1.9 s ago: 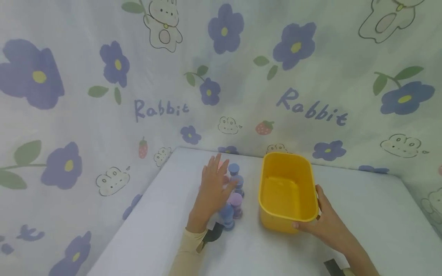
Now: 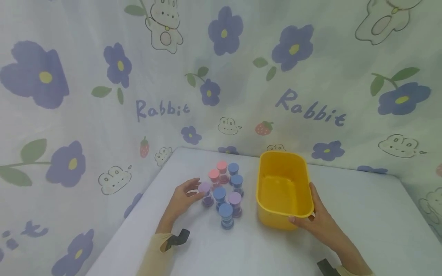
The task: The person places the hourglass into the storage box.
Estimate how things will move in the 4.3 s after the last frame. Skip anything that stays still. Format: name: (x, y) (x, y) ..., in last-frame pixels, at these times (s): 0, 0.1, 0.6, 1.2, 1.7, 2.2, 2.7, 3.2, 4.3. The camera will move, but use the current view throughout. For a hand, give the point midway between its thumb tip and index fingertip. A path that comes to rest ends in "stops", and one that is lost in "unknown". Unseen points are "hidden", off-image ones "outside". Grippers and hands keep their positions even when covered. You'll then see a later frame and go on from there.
purple hourglass: (207, 195) (206, 194) (206, 195) (203, 191) (204, 182) (209, 172) (225, 162) (243, 155) (272, 156)
left hand: (194, 186) (195, 187) (197, 190) (193, 184) (195, 176) (200, 165) (216, 155) (234, 147) (266, 148)

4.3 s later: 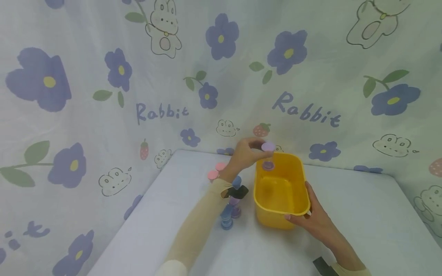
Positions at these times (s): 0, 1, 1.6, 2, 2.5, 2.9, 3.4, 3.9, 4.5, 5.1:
purple hourglass: (269, 156) (271, 169) (270, 171) (271, 173) stops
left hand: (263, 149) (267, 164) (267, 169) (266, 171) (266, 174) (265, 174) (265, 170) (252, 158) (215, 157) (202, 167)

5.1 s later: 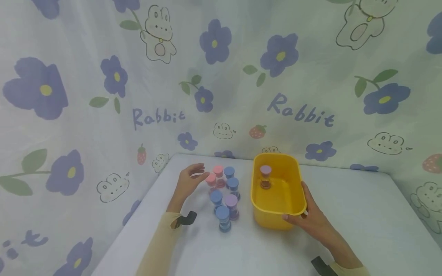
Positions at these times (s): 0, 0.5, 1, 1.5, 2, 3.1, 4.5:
pink hourglass: (212, 183) (212, 183) (212, 184) (210, 184) (204, 179) (215, 163) (252, 165)
left hand: (199, 170) (201, 176) (203, 179) (202, 179) (195, 172) (206, 156) (247, 158)

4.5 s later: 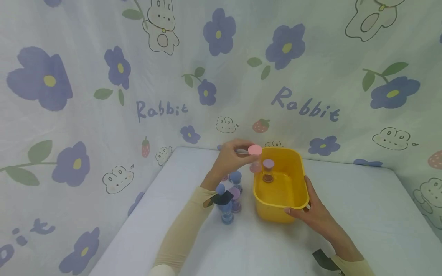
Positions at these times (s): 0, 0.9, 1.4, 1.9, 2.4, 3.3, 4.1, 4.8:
pink hourglass: (256, 159) (267, 168) (267, 173) (268, 177) (268, 177) (269, 180) stops
left hand: (251, 152) (263, 162) (264, 168) (265, 173) (266, 175) (263, 180) stops

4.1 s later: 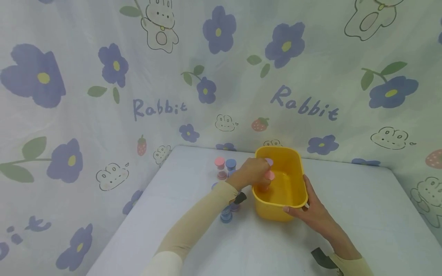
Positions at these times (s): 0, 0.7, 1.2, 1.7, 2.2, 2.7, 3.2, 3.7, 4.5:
left hand: (261, 180) (261, 179) (262, 181) (260, 168) (226, 153) (209, 157) (208, 159) (207, 162) (211, 164)

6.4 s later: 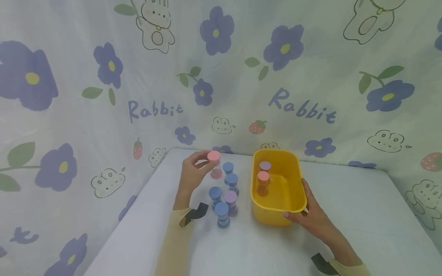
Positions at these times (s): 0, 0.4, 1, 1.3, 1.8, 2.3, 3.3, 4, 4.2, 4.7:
pink hourglass: (215, 165) (222, 167) (237, 164) (248, 168) (256, 171) (262, 177) (264, 185) (265, 191) stops
left hand: (206, 158) (214, 160) (228, 159) (241, 162) (251, 164) (256, 169) (261, 182) (258, 192) stops

